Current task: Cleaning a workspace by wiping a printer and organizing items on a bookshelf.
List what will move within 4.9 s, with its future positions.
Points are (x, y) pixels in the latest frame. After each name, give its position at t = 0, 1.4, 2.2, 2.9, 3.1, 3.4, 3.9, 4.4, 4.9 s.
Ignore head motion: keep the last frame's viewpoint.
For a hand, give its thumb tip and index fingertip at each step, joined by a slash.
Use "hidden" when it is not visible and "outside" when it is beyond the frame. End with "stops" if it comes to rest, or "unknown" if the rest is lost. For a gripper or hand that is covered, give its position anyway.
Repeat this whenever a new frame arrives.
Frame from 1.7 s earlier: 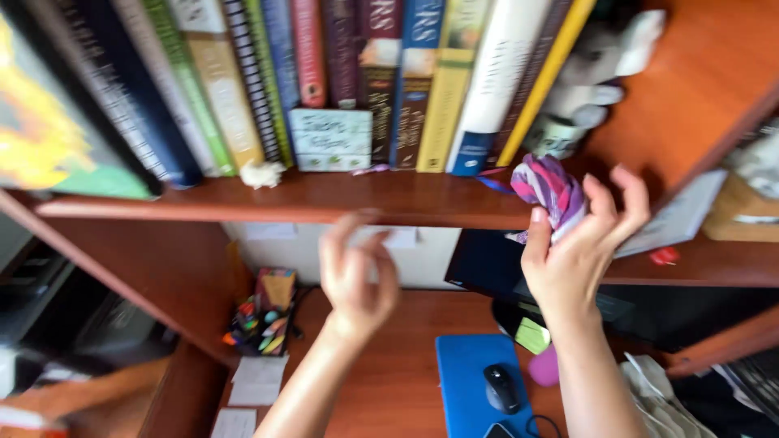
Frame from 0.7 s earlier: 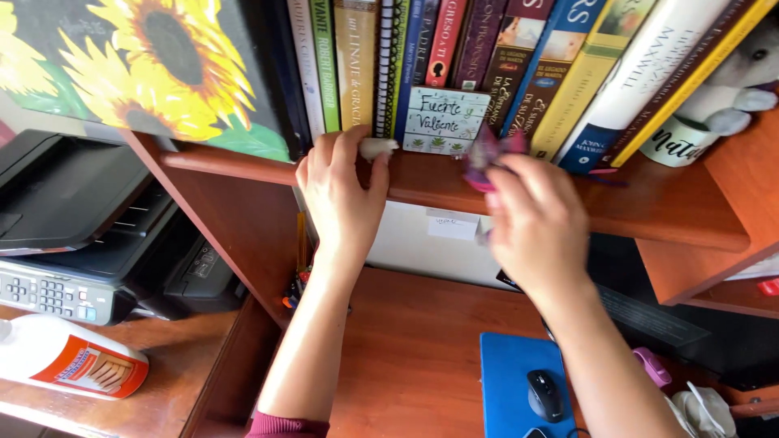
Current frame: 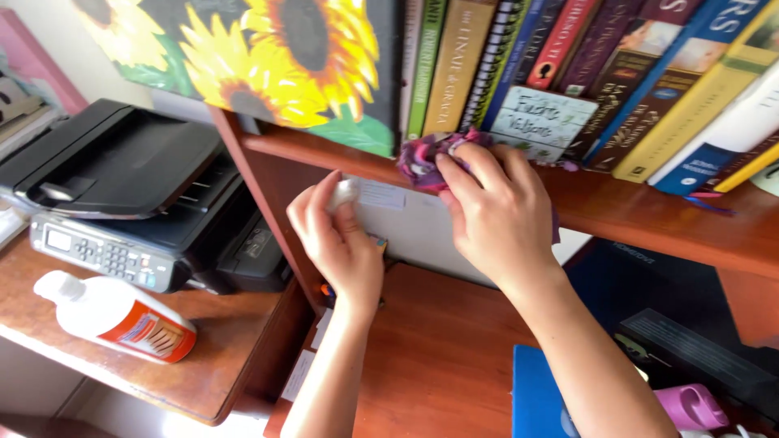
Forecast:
pink and purple patterned cloth: (441, 162) (208, 116) (266, 161) (563, 239) (730, 255) outside (573, 275) outside outside
small white animal figurine: (344, 193) (136, 131) (218, 169) (498, 222) (513, 218) (504, 208) (491, 238) stops
left hand: (349, 198)/(342, 177) (153, 135)/(147, 109) (235, 176)/(228, 154) (468, 222)/(499, 203) (479, 217)/(516, 207) (461, 216)/(518, 184) (460, 242)/(497, 221) outside outside
right hand: (452, 196)/(442, 165) (266, 147)/(246, 118) (336, 186)/(315, 159) (529, 273)/(550, 239) (649, 291)/(699, 246) (730, 316)/(757, 279) (559, 304)/(552, 264) outside outside

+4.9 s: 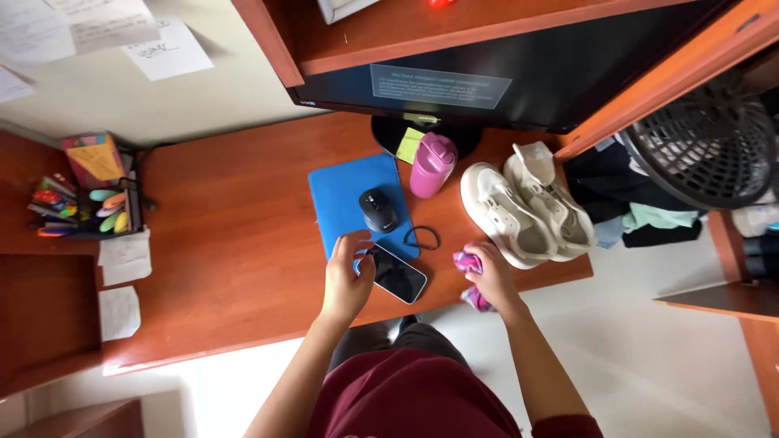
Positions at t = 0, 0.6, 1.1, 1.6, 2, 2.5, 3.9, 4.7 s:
pink and purple patterned cloth: (472, 277) (442, 293) stops
white framed calligraphy sign: (347, 8) (347, 8) outside (270, 288) (284, 288) (291, 279) (286, 303) (286, 303)
small red trinket: (439, 4) (439, 4) (394, 57) (365, 262) (353, 279) (361, 275) stops
left hand: (366, 255)/(367, 231) (403, 94)/(397, 28) outside (244, 313)/(237, 297) (270, 301)/(269, 289) (284, 288)/(272, 270) outside outside
right hand: (468, 273)/(468, 249) (544, 73)/(540, 93) (400, 74)/(401, 53) (388, 251)/(379, 245) (371, 275)/(362, 261) (383, 265)/(373, 252) outside outside

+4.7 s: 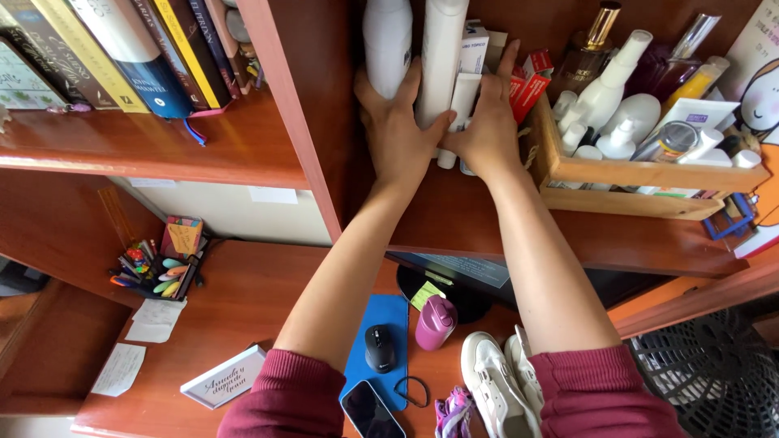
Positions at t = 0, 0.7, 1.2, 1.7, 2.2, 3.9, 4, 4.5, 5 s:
bunch of white toiletry bottles and packages: (432, 67) (489, 185) (286, 395) (330, 309) (340, 312) (269, 342) stops
flat brown card with white disc: hidden hidden (423, 183) hidden hidden (361, 434) outside outside (289, 414)
red and white box: (529, 85) (529, 85) (529, 85) hidden hidden hidden outside (376, 426) (337, 404)
left hand: (450, 117)/(415, 60) (492, 286)/(461, 212) (341, 429)/(315, 400) (359, 343)/(337, 312) (380, 344)/(351, 312) (400, 429)/(398, 391) outside/(365, 428) outside outside/(311, 412)
right hand: (438, 127)/(473, 71) (492, 276)/(565, 243) (335, 427)/(368, 363) (365, 340)/(388, 309) (377, 338)/(401, 307) unknown

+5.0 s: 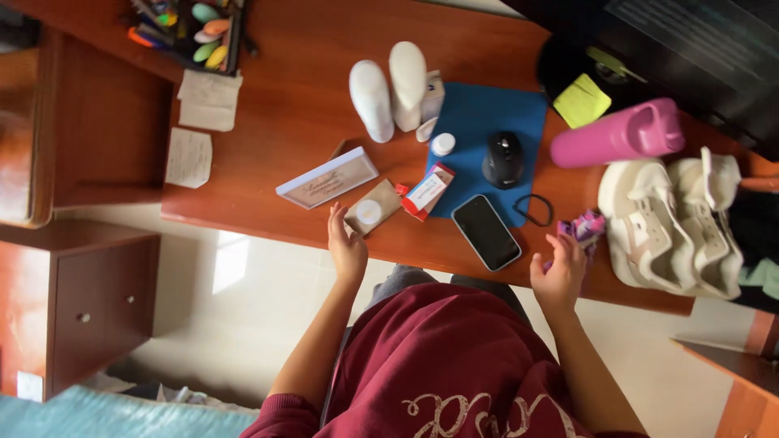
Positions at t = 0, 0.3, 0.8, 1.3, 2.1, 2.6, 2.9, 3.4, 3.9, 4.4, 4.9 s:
pink and purple patterned cloth: (582, 235) (553, 243) (633, 223) outside outside outside outside outside outside outside outside
left hand: (350, 235)/(346, 207) (383, 218)/(388, 197) (456, 216)/(472, 209) outside (489, 69)/(490, 1) (503, 33)/outside (541, 15)/outside (717, 22)/outside outside outside outside
right hand: (537, 253)/(549, 234) (522, 269)/(534, 247) (613, 255)/(634, 245) (552, 3)/outside outside outside (710, 72)/outside (556, 55)/(569, 18) (734, 108)/outside (664, 127)/(726, 77) (494, 79)/(522, 26)

